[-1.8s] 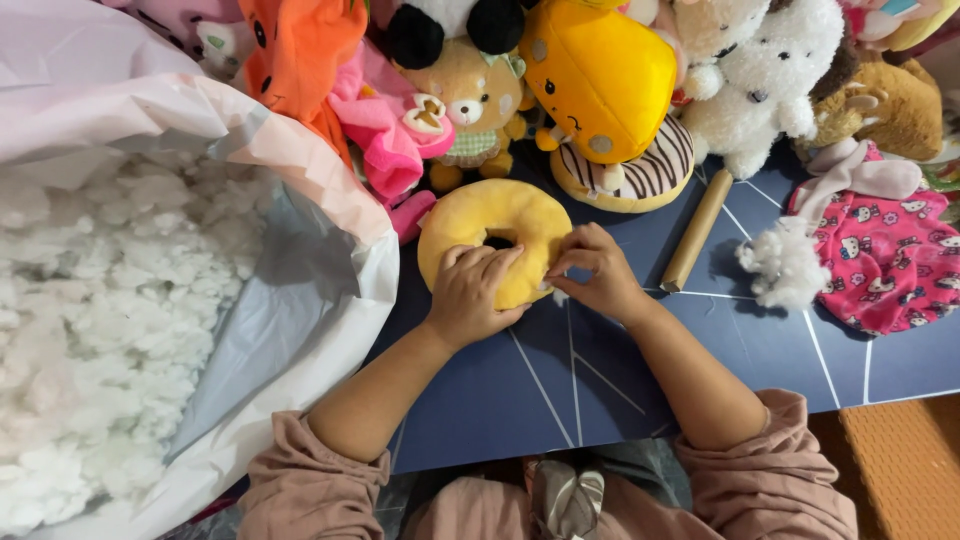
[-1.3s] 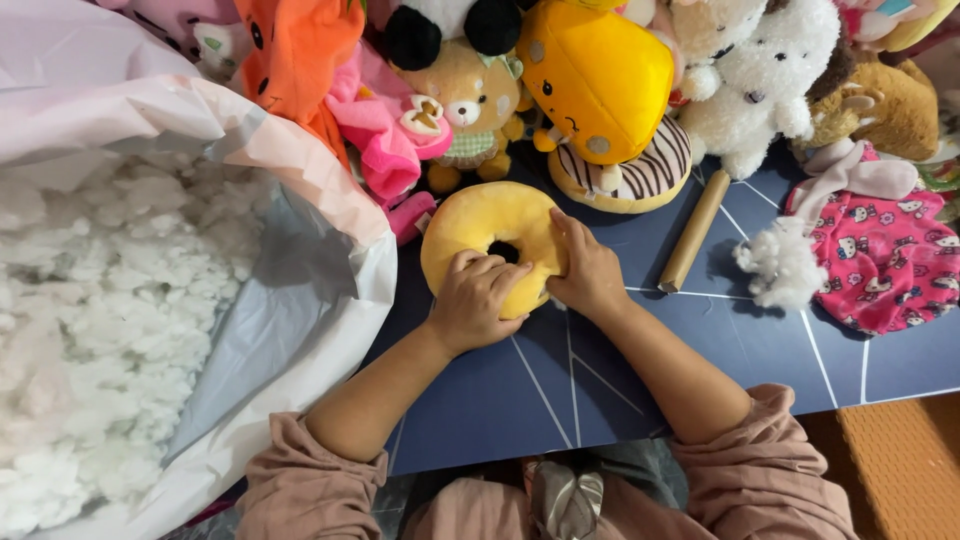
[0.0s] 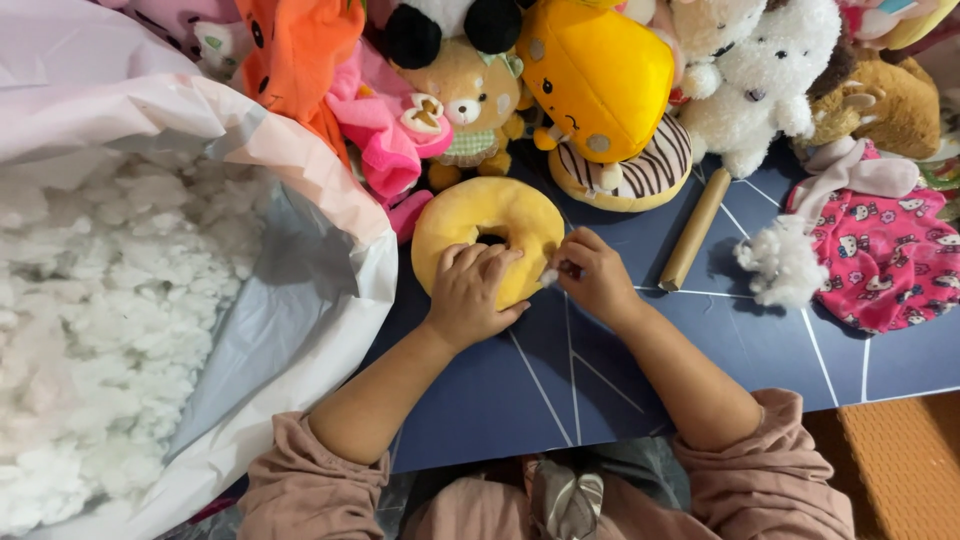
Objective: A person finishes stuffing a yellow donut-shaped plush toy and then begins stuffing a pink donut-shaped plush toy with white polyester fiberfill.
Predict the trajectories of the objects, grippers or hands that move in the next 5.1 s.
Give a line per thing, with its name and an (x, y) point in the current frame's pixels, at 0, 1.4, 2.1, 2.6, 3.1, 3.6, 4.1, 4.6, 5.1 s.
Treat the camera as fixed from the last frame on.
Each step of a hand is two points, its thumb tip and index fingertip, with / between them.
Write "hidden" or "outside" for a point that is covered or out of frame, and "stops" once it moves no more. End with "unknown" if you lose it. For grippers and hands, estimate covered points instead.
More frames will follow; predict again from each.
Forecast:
left hand: (526, 303)/(520, 252) (511, 318)/(529, 262) (518, 302)/(523, 247) (513, 310)/(523, 254) (524, 302)/(523, 247) (513, 310)/(524, 248) (534, 306)/(529, 251) (524, 301)/(525, 250) (533, 311)/(543, 270)
right hand: (559, 267)/(555, 264) (555, 260)/(563, 234) (540, 302)/(557, 211) (526, 308)/(526, 221) (525, 299)/(550, 235) (537, 312)/(542, 270) (526, 308)/(526, 295) (548, 264)/(562, 213) (547, 275)/(560, 224)

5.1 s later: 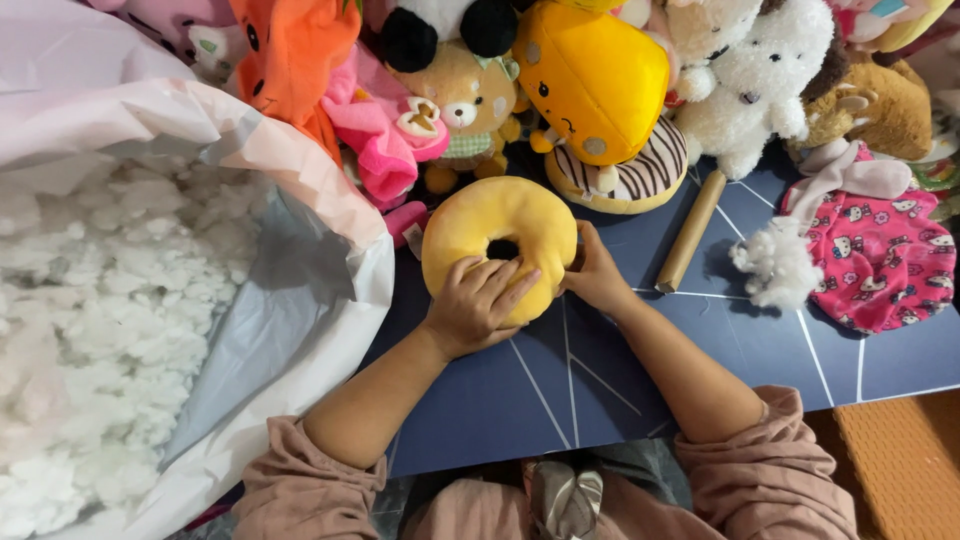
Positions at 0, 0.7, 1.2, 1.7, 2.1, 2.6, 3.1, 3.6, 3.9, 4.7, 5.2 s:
yellow donut plush: (499, 246) (495, 244) (494, 246) (501, 254) (502, 256) (478, 243) stops
left hand: (530, 313)/(540, 272) (530, 311)/(535, 262) (530, 313)/(534, 263) (521, 327)/(545, 275) (522, 325)/(538, 287) (512, 302)/(522, 246) (510, 305)/(516, 247) (524, 304)/(524, 246) stops
right hand: (544, 277)/(557, 226) (553, 264)/(554, 220) (552, 274)/(552, 220) (546, 270)/(558, 204) (561, 276)/(561, 210) (540, 276)/(545, 260) (524, 314)/(522, 261) (517, 323)/(516, 285) (524, 306)/(531, 274) (607, 241)/(582, 231) (732, 267)/(735, 223)

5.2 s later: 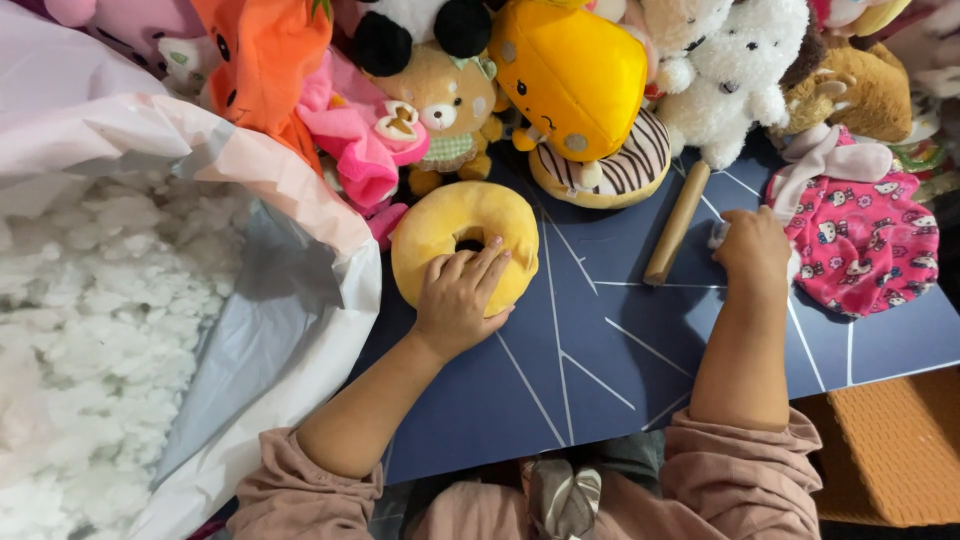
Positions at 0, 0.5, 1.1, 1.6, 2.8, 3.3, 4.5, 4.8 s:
white fiberfill clump: (756, 249) (681, 204) (564, 278) (559, 297) (566, 296) (553, 304) (555, 304) (558, 314)
right hand: (720, 256)/(721, 213) (677, 194)/(713, 148) (550, 268)/(544, 237) (546, 275)/(535, 260) (550, 272)/(536, 259) (540, 272)/(526, 259) (537, 269)/(533, 260) (530, 275)/(524, 274)

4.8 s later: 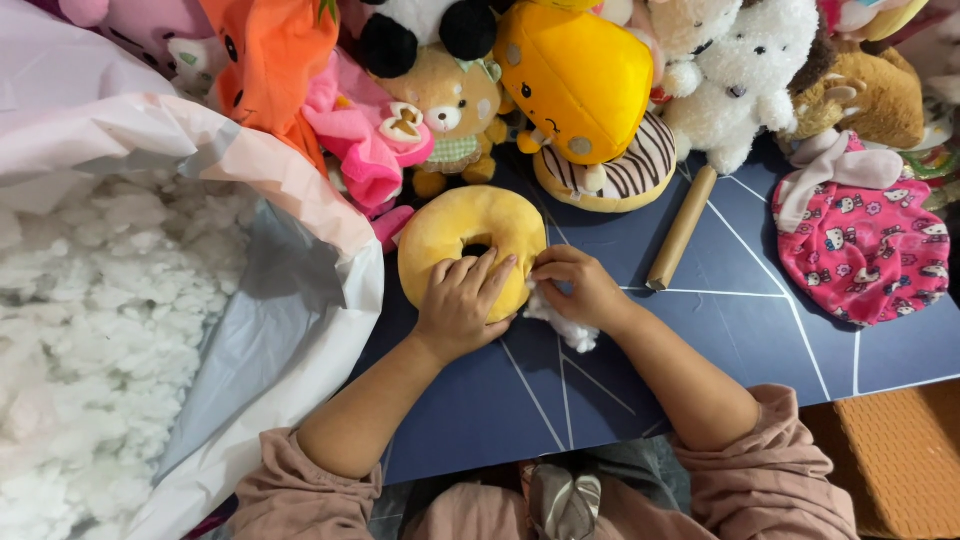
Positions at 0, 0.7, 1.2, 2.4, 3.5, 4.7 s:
yellow donut plush: (471, 249) (473, 249) (472, 249) (473, 250) (489, 261) (487, 263)
left hand: (515, 310)/(516, 257) (515, 309)/(518, 257) (516, 307)/(517, 255) (515, 310)/(518, 257) (506, 328)/(531, 282) (511, 331)/(537, 281)
right hand: (535, 278)/(529, 277) (530, 275)/(530, 268) (542, 275)/(543, 261) (530, 278)/(535, 264) (527, 295)/(542, 211) (523, 298)/(533, 208)

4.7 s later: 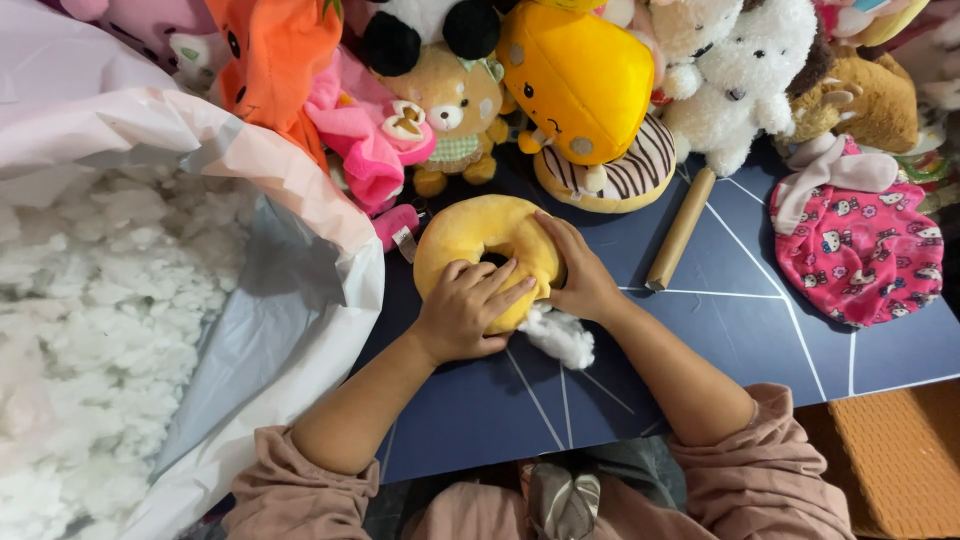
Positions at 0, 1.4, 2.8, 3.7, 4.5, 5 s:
yellow donut plush: (487, 261) (472, 247) stops
white fiberfill clump: (558, 334) (547, 303) (551, 306) (548, 315) (551, 278) (550, 288)
left hand: (511, 330)/(537, 279) (506, 304)/(517, 256) (513, 303)/(529, 261) stops
right hand: (523, 297)/(534, 207) (535, 277)/(532, 265) (542, 274)/(538, 265) (523, 294)/(526, 289) (537, 264)/(556, 252) (526, 290)/(537, 262)

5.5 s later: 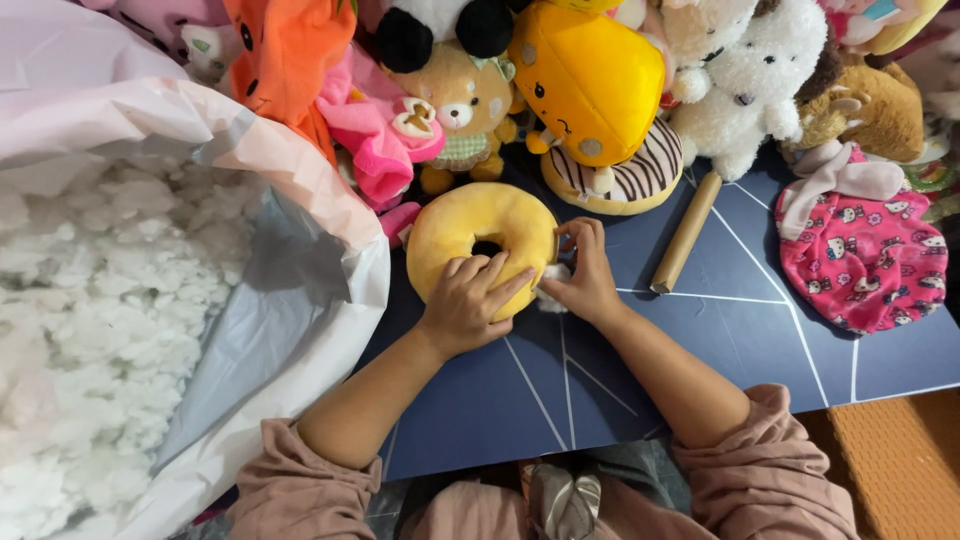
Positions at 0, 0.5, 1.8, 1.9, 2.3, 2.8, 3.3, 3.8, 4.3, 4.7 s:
left hand: (512, 306)/(537, 268) (513, 310)/(538, 268) (516, 308)/(524, 253) (518, 303)/(526, 254) (520, 300)/(525, 252) (516, 301)/(528, 256) (511, 314)/(536, 268) (521, 320)/(542, 277) (516, 301)/(519, 251) (513, 302)/(523, 252)
right hand: (539, 273)/(563, 235) (541, 267)/(567, 230) (539, 303)/(530, 279) (538, 301)/(529, 285) (542, 290)/(534, 272) (559, 278)/(549, 252) (531, 290)/(561, 211) (539, 285)/(556, 217) (536, 300)/(529, 267) (536, 269)/(539, 267)

